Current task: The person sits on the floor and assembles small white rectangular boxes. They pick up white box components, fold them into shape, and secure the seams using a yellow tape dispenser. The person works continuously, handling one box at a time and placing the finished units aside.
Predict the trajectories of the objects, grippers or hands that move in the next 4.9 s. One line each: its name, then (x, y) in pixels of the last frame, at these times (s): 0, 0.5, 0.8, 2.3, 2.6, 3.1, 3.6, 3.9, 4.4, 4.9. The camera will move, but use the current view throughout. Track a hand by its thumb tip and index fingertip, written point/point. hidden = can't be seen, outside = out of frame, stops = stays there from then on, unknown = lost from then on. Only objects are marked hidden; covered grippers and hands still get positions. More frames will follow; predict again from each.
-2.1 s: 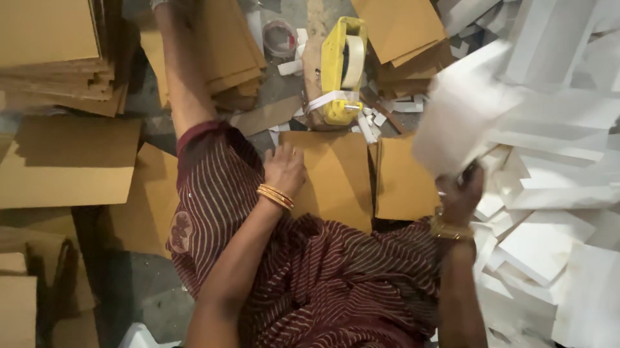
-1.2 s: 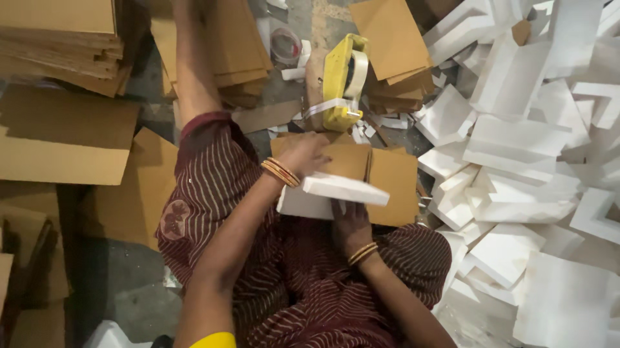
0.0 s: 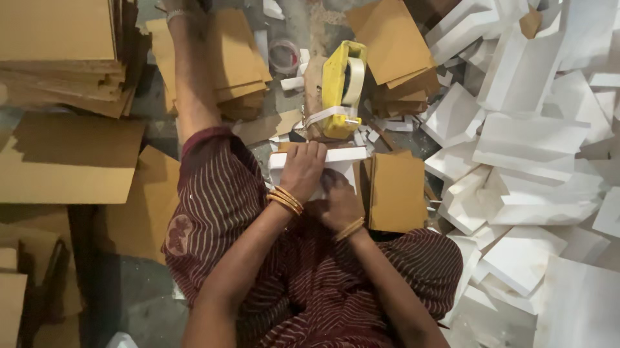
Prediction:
white L-shaped foam piece: (322, 166) (319, 167) (317, 169) (322, 196) (321, 196) (322, 197) (313, 192) (313, 187) stops
left hand: (317, 162)/(320, 148) (319, 162)/(320, 140) (318, 161)/(322, 143) (327, 191)/(327, 178) (327, 192)/(328, 177) (326, 191)/(325, 178) (320, 188)/(317, 171) (318, 184)/(316, 166) (315, 184)/(311, 166) (315, 182)/(311, 165)
right hand: (317, 199)/(324, 172) (344, 172)/(357, 134) (355, 167)/(349, 141) (351, 147)/(347, 143) (340, 154)/(336, 150) (384, 171)/(393, 166) (382, 181)/(396, 176) (349, 190)/(373, 168) (352, 184)/(379, 161) (348, 184)/(381, 159)

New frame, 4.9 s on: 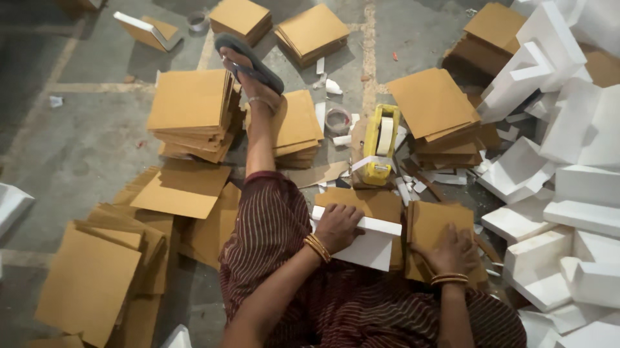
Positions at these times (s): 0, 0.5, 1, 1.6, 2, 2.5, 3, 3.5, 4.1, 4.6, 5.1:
white L-shaped foam piece: (358, 235) (365, 235) (378, 227) (373, 215) (375, 216) (375, 221) (379, 219) (383, 217) (374, 226) (351, 213) (370, 222)
brown cardboard sheet: (442, 240) (432, 245) (362, 252) (360, 251) (360, 247) (349, 241) (361, 239) (366, 251) (354, 264) (322, 262) (345, 261)
left hand: (364, 233)/(359, 217) (371, 233)/(366, 217) (364, 224)/(370, 216) (373, 219)/(373, 208) (374, 222)/(376, 211) (371, 222)/(380, 209) (370, 227)/(371, 209) (373, 223)/(375, 209) (371, 225)/(374, 220) (328, 222)/(331, 203) (330, 226)/(334, 207)
right hand: (411, 246)/(454, 223) (391, 285)/(437, 236) (370, 288)/(372, 266) (384, 284)/(367, 268) (383, 281)/(372, 264) (387, 262)/(393, 229) (393, 257)/(389, 231) (378, 240)/(378, 228) (375, 234)/(380, 213) (362, 196)/(379, 176) (396, 228)/(412, 208)

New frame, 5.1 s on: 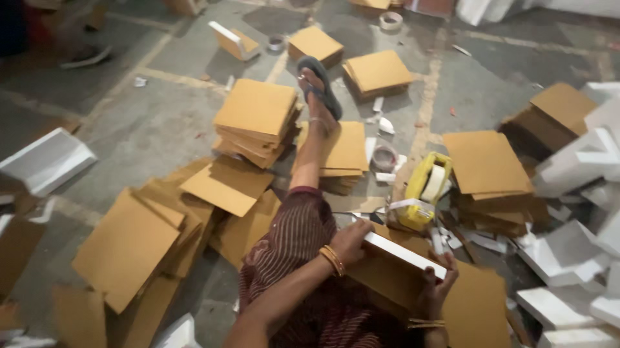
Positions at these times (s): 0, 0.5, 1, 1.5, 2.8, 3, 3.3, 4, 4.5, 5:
white L-shaped foam piece: (403, 255) (400, 252) (407, 251) (409, 255) (411, 244) (410, 244) (409, 246) (410, 242) (412, 248) (420, 258)
brown cardboard sheet: (389, 280) (387, 275) (394, 272) (397, 275) (406, 269) (405, 269) (405, 272) (407, 267) (409, 272) (409, 279)
left hand: (362, 247)/(371, 230) (358, 241)/(375, 223) (316, 191)/(312, 182) (360, 179)/(359, 162) (405, 244)/(411, 236) (404, 245)/(412, 235) (406, 243)/(412, 234) (405, 252)/(413, 236) (405, 249)/(416, 240) (393, 241)/(405, 235)
right hand: (430, 269)/(448, 254) (411, 274)/(425, 261) (422, 275)/(437, 265) (427, 281)/(440, 271) (435, 272)/(432, 272) (432, 271)/(430, 272) (436, 278)/(443, 276) (439, 244)/(433, 241) (435, 261)/(432, 259) (445, 286)/(453, 269)

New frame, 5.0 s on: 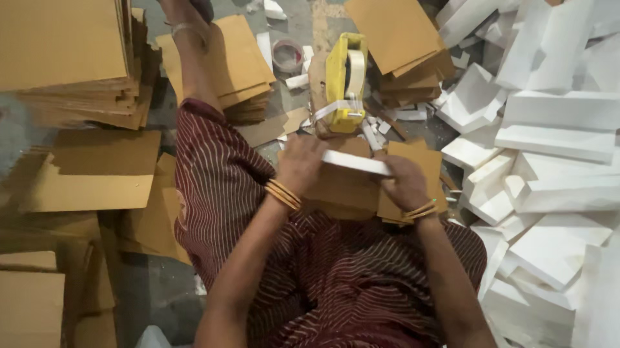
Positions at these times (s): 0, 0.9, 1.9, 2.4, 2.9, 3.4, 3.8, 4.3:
white L-shaped foam piece: (344, 162) (378, 146) (375, 143) (364, 151) (379, 148) (386, 134) (330, 144) (331, 143)
brown cardboard sheet: (341, 188) (370, 172) (368, 171) (359, 179) (366, 175) (394, 159) (341, 169) (339, 168)
left hand: (313, 159)/(322, 147) (337, 150)/(338, 136) (326, 152)/(329, 139) (322, 153)/(328, 145) (337, 156)/(334, 139) (360, 164)/(348, 136) (329, 148)/(332, 130) (328, 148)/(331, 122)
right hand: (374, 176)/(376, 157) (351, 161)/(348, 159) (348, 127)/(346, 130) (356, 136)/(367, 136) (361, 156)/(366, 135) (394, 165)/(410, 152) (382, 184)/(382, 175) (367, 107)/(364, 110)

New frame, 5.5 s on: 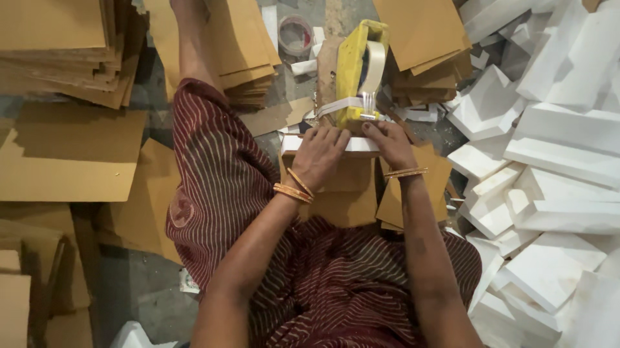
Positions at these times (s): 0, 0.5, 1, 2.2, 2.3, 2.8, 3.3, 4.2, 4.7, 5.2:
white L-shaped foam piece: (331, 146) (343, 157) (361, 161) (386, 152) (386, 155) (386, 148) (380, 166) (389, 167) stops
brown cardboard sheet: (339, 173) (342, 185) (353, 187) (382, 176) (383, 179) (371, 177) (372, 192) stops
left hand: (335, 150)/(345, 133) (344, 160)/(351, 150) (327, 160)/(329, 146) (354, 157)/(343, 137) (348, 157)/(344, 135) (343, 156)/(340, 141) (334, 158)/(344, 147) (353, 172)/(351, 146) (347, 175)/(346, 145) (345, 174)/(343, 149)
right hand: (366, 127)/(359, 129) (380, 159)/(379, 156) (399, 183)/(397, 159) (352, 166)/(347, 161) (350, 174)/(345, 172) (359, 130)/(360, 133) (367, 149)/(370, 147) (381, 179)/(379, 151) stops

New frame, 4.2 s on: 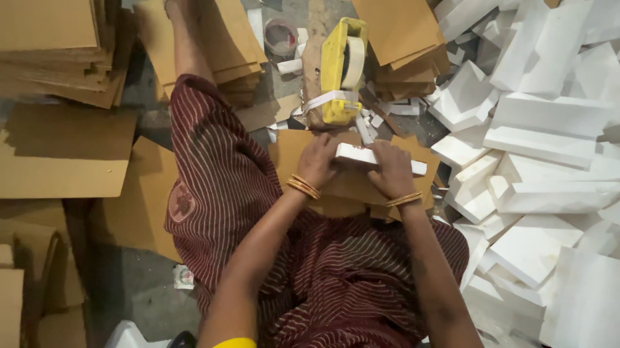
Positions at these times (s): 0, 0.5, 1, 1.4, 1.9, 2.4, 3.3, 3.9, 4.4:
white L-shaped foam piece: (379, 160) (378, 163) (379, 162) (377, 165) (365, 156) (365, 139) (368, 143) (367, 151) (357, 158)
brown cardboard sheet: (363, 185) (365, 190) (363, 188) (363, 192) (355, 183) (358, 163) (356, 171) (354, 178) (348, 184)
left hand: (345, 167)/(342, 141) (338, 172)/(337, 143) (337, 170)/(335, 146) (337, 173)/(339, 142) (321, 163)/(323, 143) (326, 149)/(320, 134) (324, 153)/(329, 128) (319, 160)/(324, 133) (316, 164)/(321, 143)
right hand: (371, 172)/(368, 146) (372, 174)/(370, 150) (372, 173)/(370, 148) (378, 176)/(374, 150) (369, 122)/(367, 114) (350, 158)/(347, 156) (365, 152)/(365, 156) (350, 124)/(348, 129) (341, 143)/(340, 142)

